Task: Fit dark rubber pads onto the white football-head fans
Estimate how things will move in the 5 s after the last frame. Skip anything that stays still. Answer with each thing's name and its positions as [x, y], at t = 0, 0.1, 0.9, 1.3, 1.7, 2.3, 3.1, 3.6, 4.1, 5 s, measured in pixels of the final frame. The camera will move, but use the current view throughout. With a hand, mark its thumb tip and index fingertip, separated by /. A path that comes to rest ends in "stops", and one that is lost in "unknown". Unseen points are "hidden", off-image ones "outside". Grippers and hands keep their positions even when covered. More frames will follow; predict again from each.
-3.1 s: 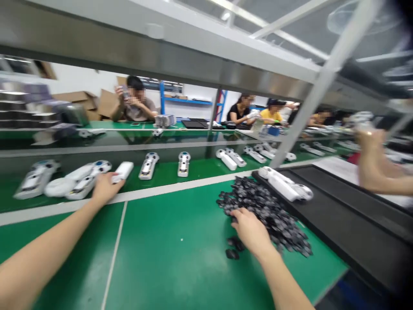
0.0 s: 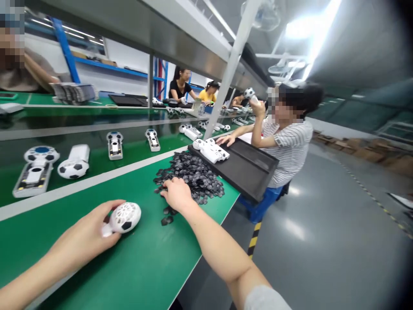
white football-head fan: [117, 221] [117, 220] [86, 220] [83, 222] [80, 224] [79, 222] [97, 219] [99, 223] [98, 218] [109, 216]
dark rubber pad: [127, 226] [123, 227] [105, 225] [104, 226] [105, 226] [104, 224] hidden hidden hidden hidden
dark rubber pad: hidden [163, 189] [133, 213] [130, 212] [126, 217] [122, 222] hidden hidden hidden hidden
dark rubber pad: hidden hidden hidden hidden hidden hidden [154, 195] [133, 214] [122, 233] hidden
left hand: [116, 230]/[123, 204] [111, 229]/[123, 203] [106, 232]/[123, 198] [122, 234]/[123, 199] [123, 234]/[122, 201] [127, 223]/[123, 201] [129, 239]/[131, 211] [117, 249]/[131, 212] [128, 238]/[134, 215] [121, 232]/[125, 217]
right hand: [159, 193]/[162, 188] [162, 193]/[163, 189] [136, 213]/[134, 212] [132, 212]/[130, 212] [129, 218]/[126, 218] [121, 223]/[130, 218] [153, 198]/[153, 195] [135, 216]/[132, 213] [125, 232]/[123, 234] [158, 199]/[158, 195]

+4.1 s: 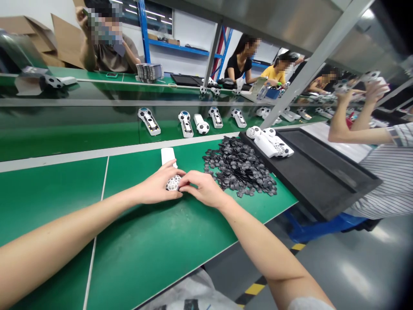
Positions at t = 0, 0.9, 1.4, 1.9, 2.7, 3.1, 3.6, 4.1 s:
white football-head fan: [170, 170] [171, 173] hidden hidden [176, 177] stops
dark rubber pad: hidden [203, 170] [195, 168] [191, 170] [175, 188] stops
left hand: [182, 194]/[186, 179] [175, 188]/[178, 178] unknown
right hand: [181, 188]/[179, 190] [204, 173]/[204, 170] [196, 170]/[193, 169] [189, 171]/[189, 171] [181, 191]/[173, 189] [180, 191]/[175, 188] [176, 189]/[173, 191] [172, 189]/[179, 187]

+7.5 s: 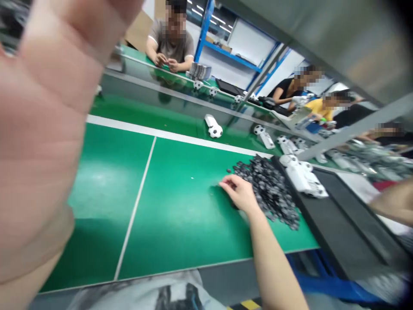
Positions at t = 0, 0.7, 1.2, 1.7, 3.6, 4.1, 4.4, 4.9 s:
white football-head fan: hidden hidden hidden hidden [181, 173] [207, 180] stops
dark rubber pad: hidden [227, 173] [233, 175] [224, 175] [232, 168] [210, 189] [207, 188] [204, 188]
right hand: [223, 182]/[224, 184] [232, 179]/[230, 174] [234, 178]/[231, 175] [227, 178]/[223, 175] [233, 170]/[231, 171] [212, 191]/[214, 189] [207, 191]/[212, 188] [214, 184]/[218, 172]

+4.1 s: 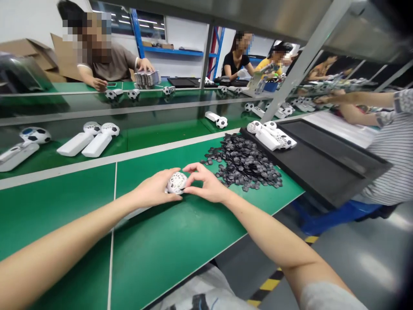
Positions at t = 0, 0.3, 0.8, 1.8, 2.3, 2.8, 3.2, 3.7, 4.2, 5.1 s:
white football-head fan: [169, 186] [170, 186] [172, 186] [161, 178] [163, 176] [162, 175] [161, 175] [162, 175] [163, 175] [175, 173]
dark rubber pad: [183, 191] [180, 191] [181, 192] [170, 187] [170, 185] [169, 186] [170, 185] [170, 186] [169, 185] hidden
dark rubber pad: hidden hidden hidden [204, 166] [203, 166] [183, 185] [182, 185] [183, 185] [182, 184] [175, 191]
left hand: [182, 198]/[182, 172] [185, 197]/[185, 171] [184, 195]/[182, 173] [164, 183]/[179, 168] [166, 185]/[181, 168] [186, 191]/[181, 169] [185, 189]/[181, 171] [186, 189]/[181, 171] [186, 187]/[181, 172] [184, 196]/[189, 177]
right hand: [185, 192]/[187, 189] [182, 194]/[185, 189] [186, 185]/[187, 171] [204, 168]/[204, 167] [205, 168]/[201, 166] [187, 184]/[186, 184] [185, 184]/[186, 184] [183, 186]/[188, 181] [183, 185]/[184, 173] [209, 177]/[209, 180]

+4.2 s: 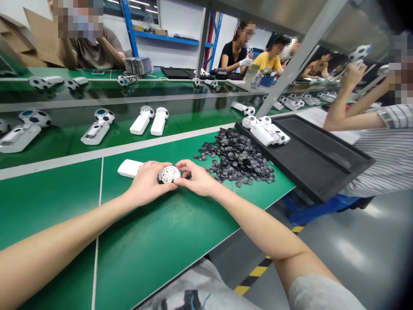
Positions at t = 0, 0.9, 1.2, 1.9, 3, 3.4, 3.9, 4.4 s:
white football-head fan: [152, 172] [165, 170] [167, 171] [167, 170] [168, 170] [166, 172] [174, 176] [176, 176]
dark rubber pad: [174, 181] [166, 188] [165, 189] hidden hidden hidden hidden hidden
dark rubber pad: hidden [199, 174] [196, 169] [177, 187] [172, 189] hidden hidden hidden
dark rubber pad: hidden hidden hidden hidden [213, 159] [197, 158] [176, 182] [169, 191]
left hand: [178, 183]/[173, 167] [176, 193]/[181, 173] [172, 195]/[181, 175] [178, 196]/[180, 177] [176, 194]/[178, 181] [170, 198]/[170, 175] [165, 197]/[173, 178] [168, 197]/[173, 180]
right hand: [175, 182]/[176, 169] [203, 173]/[202, 176] [200, 170]/[198, 174] [182, 186]/[176, 187] [213, 161]/[216, 161] [201, 162]/[199, 161] [180, 181]/[177, 181] [171, 191]/[170, 190]

